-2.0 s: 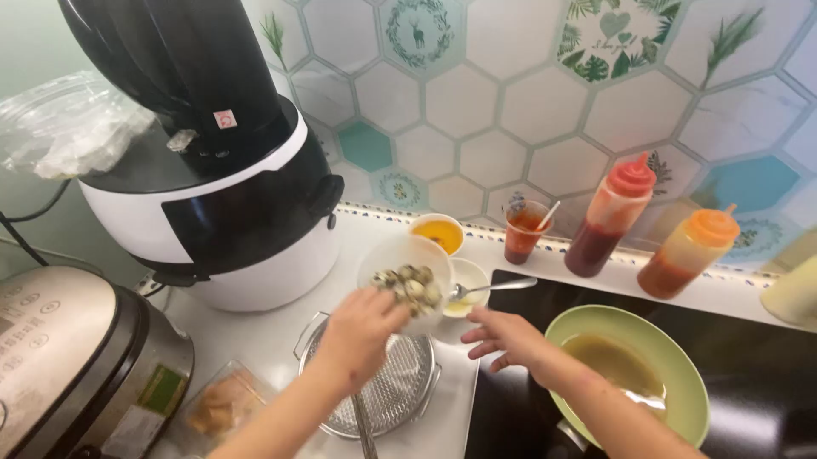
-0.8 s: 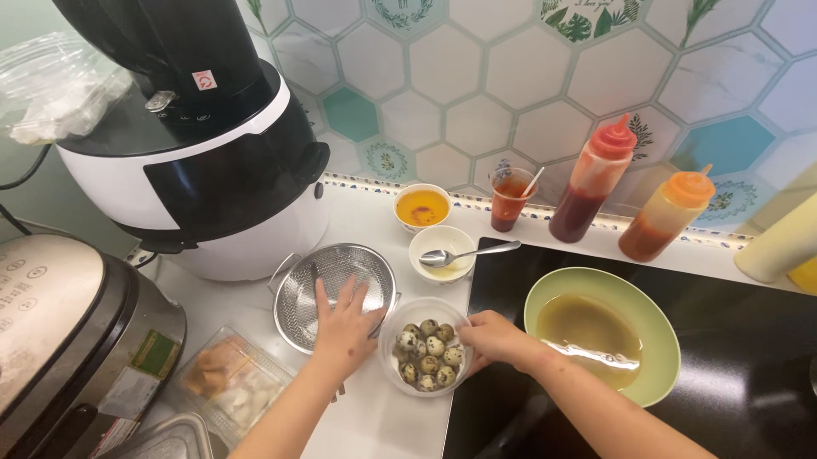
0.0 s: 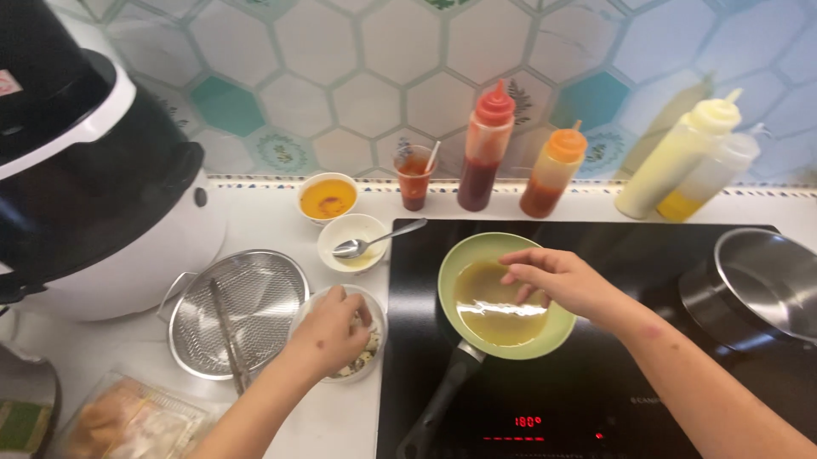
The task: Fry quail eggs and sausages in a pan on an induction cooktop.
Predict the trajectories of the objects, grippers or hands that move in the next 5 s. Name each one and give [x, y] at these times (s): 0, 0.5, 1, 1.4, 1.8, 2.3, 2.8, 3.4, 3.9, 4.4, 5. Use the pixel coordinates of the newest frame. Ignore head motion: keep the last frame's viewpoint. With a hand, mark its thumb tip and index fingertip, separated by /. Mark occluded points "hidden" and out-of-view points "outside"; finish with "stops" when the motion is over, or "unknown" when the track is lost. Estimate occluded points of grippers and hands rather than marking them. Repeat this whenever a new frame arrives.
white speckled quail egg: hidden hidden hidden hidden hidden [481, 313] [479, 302] [486, 294] stops
left hand: [358, 328]/[362, 321] [444, 416]/[416, 401] [435, 404]/[413, 395] [432, 406]/[410, 397] [433, 368]/[427, 352] [483, 320]/[480, 302] [480, 307]/[479, 290] [488, 303]/[483, 281] [487, 301]/[482, 284] stops
right hand: [516, 269]/[503, 264] [590, 279]/[573, 275] [578, 337]/[584, 342] [543, 454]/[577, 443] [529, 448]/[564, 439] [524, 332]/[534, 336] [506, 313]/[513, 308] [509, 302]/[518, 301] [504, 301]/[493, 284] [501, 299]/[496, 289] [509, 290]/[504, 282]

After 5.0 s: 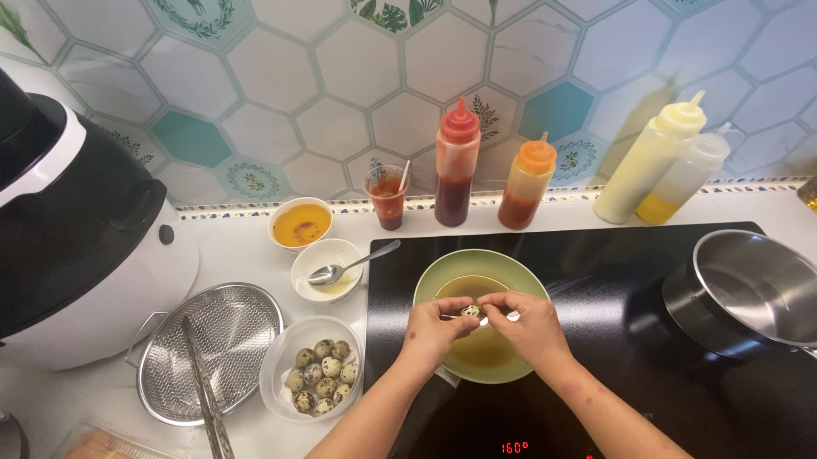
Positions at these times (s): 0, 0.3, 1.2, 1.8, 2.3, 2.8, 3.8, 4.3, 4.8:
white speckled quail egg: [470, 312] [475, 324] [484, 315] [473, 313] [446, 319] [324, 427] hidden hidden [272, 442]
brownish speckled quail egg: hidden hidden hidden hidden hidden hidden hidden [336, 329] [454, 297]
left hand: [474, 319]/[470, 301] [464, 334]/[472, 311] [466, 329]/[480, 317] [471, 321]/[472, 308] [441, 305]/[450, 315] [328, 426]/[341, 415] [289, 369]/[288, 369] [322, 323]/[322, 303] [450, 298]/[455, 283]
right hand: [488, 307]/[483, 299] [497, 315]/[493, 307] [503, 325]/[496, 316] [493, 309]/[484, 300] [475, 325]/[449, 305] [376, 346]/[358, 333] [336, 352]/[330, 344] [346, 341]/[338, 319] [476, 313]/[489, 312]

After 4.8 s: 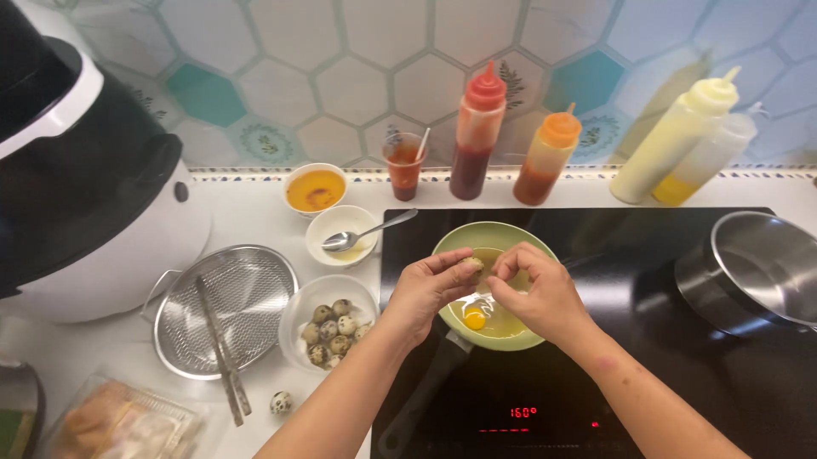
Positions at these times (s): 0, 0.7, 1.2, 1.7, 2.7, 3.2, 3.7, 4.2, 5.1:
brownish speckled quail egg: [471, 266] [477, 245] [474, 246] [470, 252] [474, 244] [487, 238] [502, 222] [471, 208] [318, 295]
left hand: [468, 266]/[472, 253] [477, 249]/[476, 240] [479, 253]/[472, 245] [472, 258]/[468, 251] [474, 255]/[468, 241] [467, 253]/[472, 245] [483, 230]/[488, 223] [469, 214]/[467, 206] [314, 287]/[328, 281]
right hand: [493, 282]/[506, 281] [489, 258]/[486, 238] [490, 251]/[486, 240] [479, 251]/[478, 245] [489, 231]/[486, 228] [498, 241]/[495, 242] [510, 228]/[506, 225] [499, 215]/[494, 214] [343, 291]/[318, 293]

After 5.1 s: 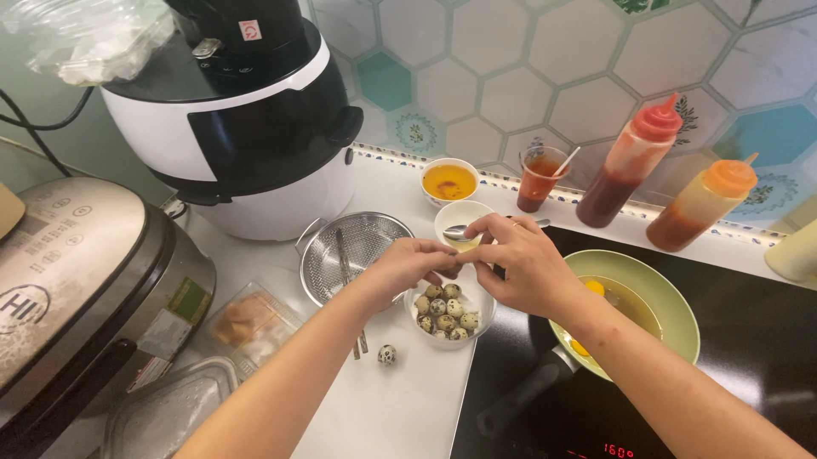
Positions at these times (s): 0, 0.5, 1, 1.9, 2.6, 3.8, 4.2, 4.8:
clear plastic tub of quail eggs: [449, 307] [446, 303] [448, 195] [395, 158] stops
pair of dark chopsticks: [350, 293] [350, 293] [350, 293] [363, 240] [711, 249] [723, 339] [651, 312] [678, 275]
brownish speckled quail egg: [451, 266] [398, 296] hidden hidden [422, 318] stops
left hand: [447, 260]/[456, 258] [400, 305]/[398, 288] [411, 333]/[418, 322] [368, 255]/[361, 242] [621, 225]/[611, 211] [554, 350]/[545, 312] [641, 281]/[623, 262] [434, 301]/[433, 300]
right hand: [482, 268]/[461, 262] [471, 297]/[487, 260] [483, 186]/[486, 157] [414, 147]/[426, 128] [684, 233]/[666, 236] [759, 325]/[723, 321] [700, 286]/[629, 262] [716, 252]/[671, 235]

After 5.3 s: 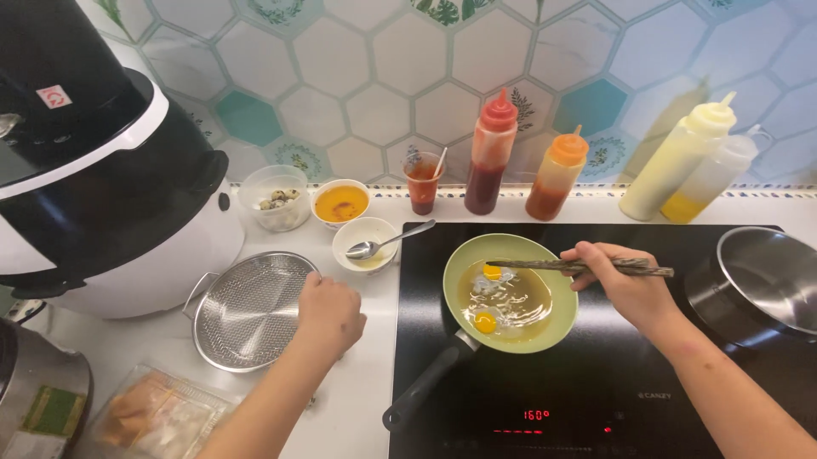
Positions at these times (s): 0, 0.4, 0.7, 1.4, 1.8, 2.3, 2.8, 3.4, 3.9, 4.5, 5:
pair of dark chopsticks: [577, 266] [553, 296] [582, 282] [639, 283] [620, 302] [568, 301] [604, 292] [615, 296] [625, 300] [634, 307] [638, 317]
small white bowl with spoon: [365, 246] [365, 246] [365, 246] [365, 246] [365, 246] [365, 246] [365, 246] [366, 248] [378, 236] stops
left hand: [355, 325]/[343, 317] [451, 347]/[444, 328] [455, 372]/[435, 350] [435, 376]/[414, 366] [436, 367]/[418, 352] [438, 362]/[420, 348] [440, 363]/[423, 348] [358, 272]/[367, 274] [379, 262]/[387, 262] [427, 376]/[408, 363] [421, 367]/[403, 353]
right hand: [583, 249]/[565, 255] [555, 289]/[549, 288] [588, 271]/[573, 272] [684, 260]/[642, 275] [628, 280]/[604, 289] [555, 297]/[550, 289] [605, 270]/[583, 275] [615, 273]/[593, 279] [626, 276]/[601, 284] [631, 286]/[610, 289] [631, 296]/[612, 300]

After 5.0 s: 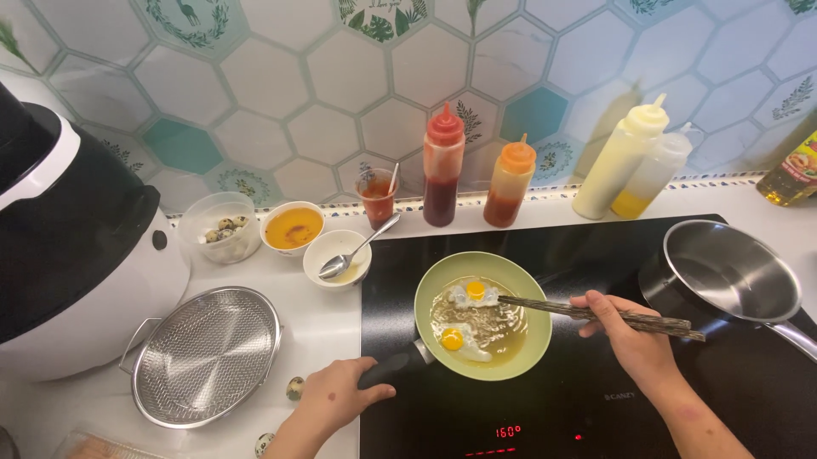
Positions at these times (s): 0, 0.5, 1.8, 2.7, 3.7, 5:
pair of dark chopsticks: [600, 316] [575, 340] [545, 318] [574, 297] [571, 295] [574, 317]
right hand: [592, 297]/[575, 301] [563, 327]/[551, 329] [531, 313]/[525, 308] [552, 285]/[554, 290] [553, 283]/[554, 286] [558, 306]/[549, 304]

